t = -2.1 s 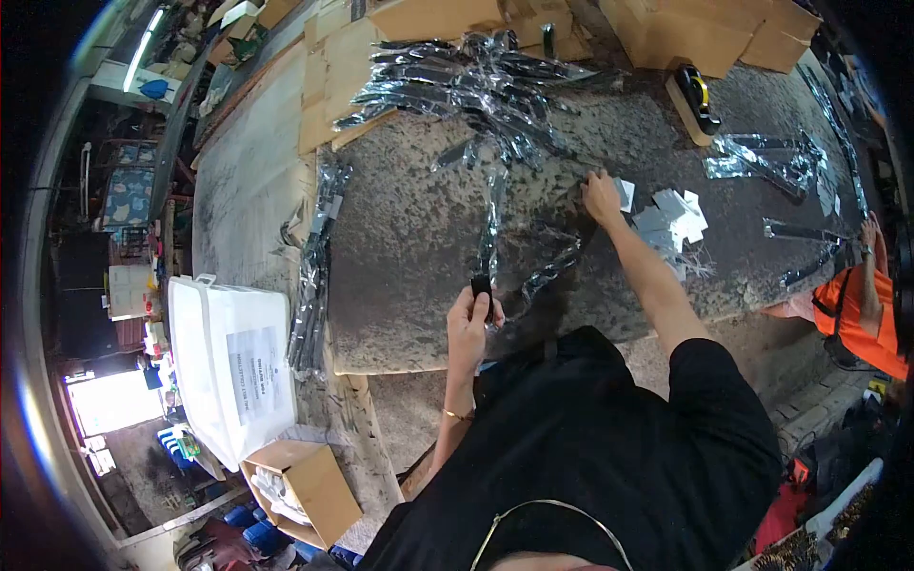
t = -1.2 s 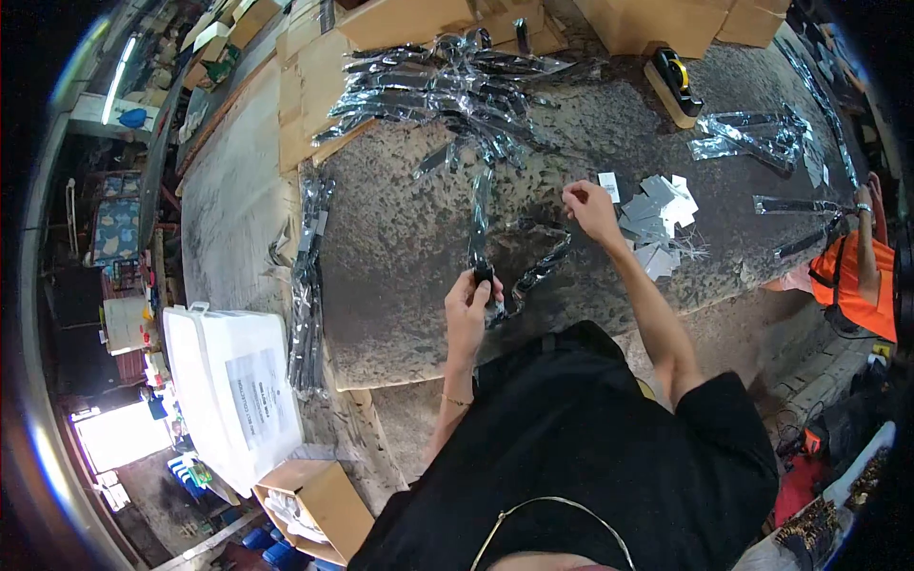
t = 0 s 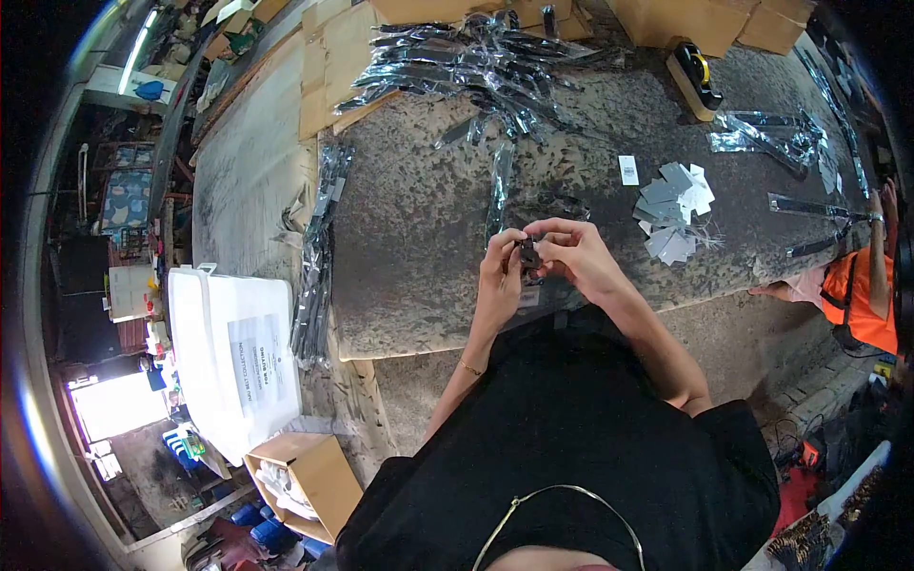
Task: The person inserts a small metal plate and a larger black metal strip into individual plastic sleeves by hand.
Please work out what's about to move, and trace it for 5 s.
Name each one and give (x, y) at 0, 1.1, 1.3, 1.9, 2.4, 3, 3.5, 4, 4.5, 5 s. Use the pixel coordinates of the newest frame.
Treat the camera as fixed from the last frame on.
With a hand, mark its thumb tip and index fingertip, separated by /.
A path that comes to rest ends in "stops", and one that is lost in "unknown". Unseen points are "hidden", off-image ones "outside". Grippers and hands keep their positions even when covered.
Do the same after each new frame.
small grey tag with string: (530, 295) (555, 254) (558, 262) (569, 260) (567, 267) (565, 276) (566, 269) (568, 261) (569, 253) (558, 226)
left hand: (518, 250)/(523, 234) (526, 243)/(521, 234) (532, 248)/(527, 238) (548, 267)/(533, 233) (544, 266)/(531, 231) (547, 270)/(534, 237) (543, 261)/(532, 232) (549, 255)/(536, 221) (550, 257)/(534, 212) (554, 274)/(543, 215)
right hand: (538, 245)/(529, 235) (584, 216)/(576, 207) (578, 222)/(572, 213) (557, 257)/(548, 241) (556, 259)/(546, 243) (560, 268)/(546, 249) (562, 268)/(551, 248) (564, 260)/(562, 247) (585, 259)/(571, 227) (573, 228)/(575, 207)

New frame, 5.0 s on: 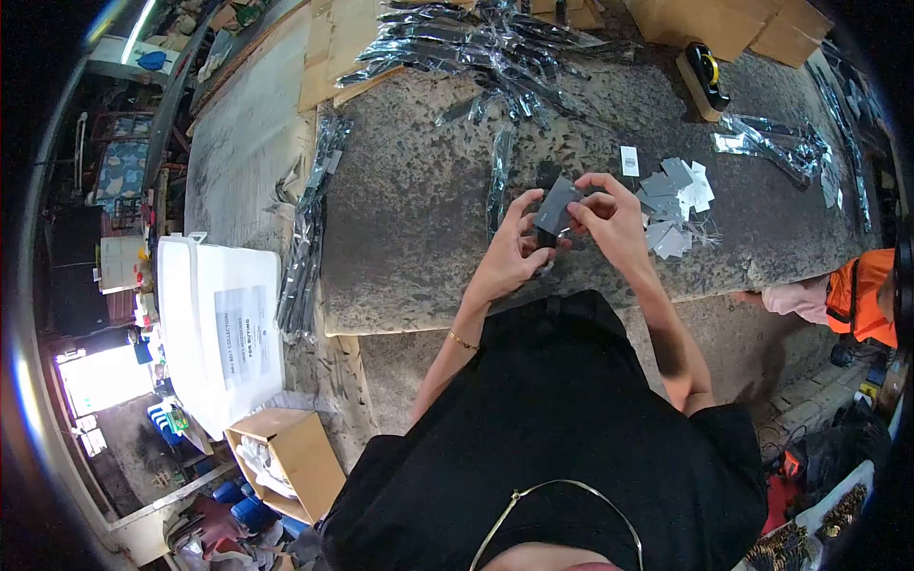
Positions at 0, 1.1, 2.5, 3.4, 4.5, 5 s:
black strap in clear plastic sleeve: (546, 243) (541, 225) (533, 242) (531, 241) (553, 225) (547, 230)
small grey tag with string: (557, 206) (540, 182) (538, 200) (529, 218) (547, 203) (544, 212)
left hand: (550, 255)/(542, 194) (547, 226)/(536, 210) (529, 215)/(532, 226) (527, 207)/(531, 213) (552, 209)/(558, 208) (542, 191)/(547, 206)
right hand: (572, 209)/(575, 188) (552, 166)/(557, 161) (551, 188)/(558, 184) (538, 227)/(539, 214) (578, 169)/(582, 166) (557, 197)/(553, 188)

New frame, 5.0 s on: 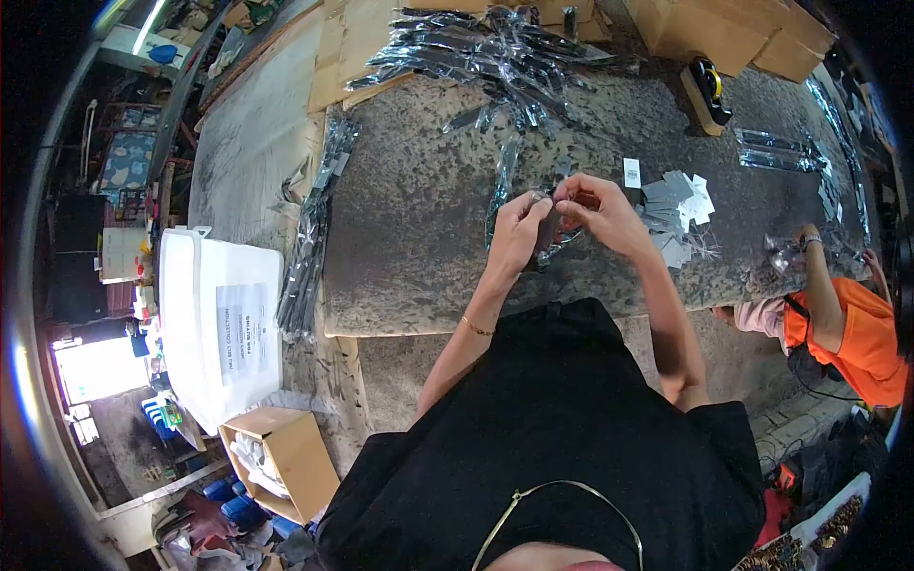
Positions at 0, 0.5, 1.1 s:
right hand: (561, 204)/(557, 195) (565, 208)/(566, 203) (572, 206)/(578, 191)

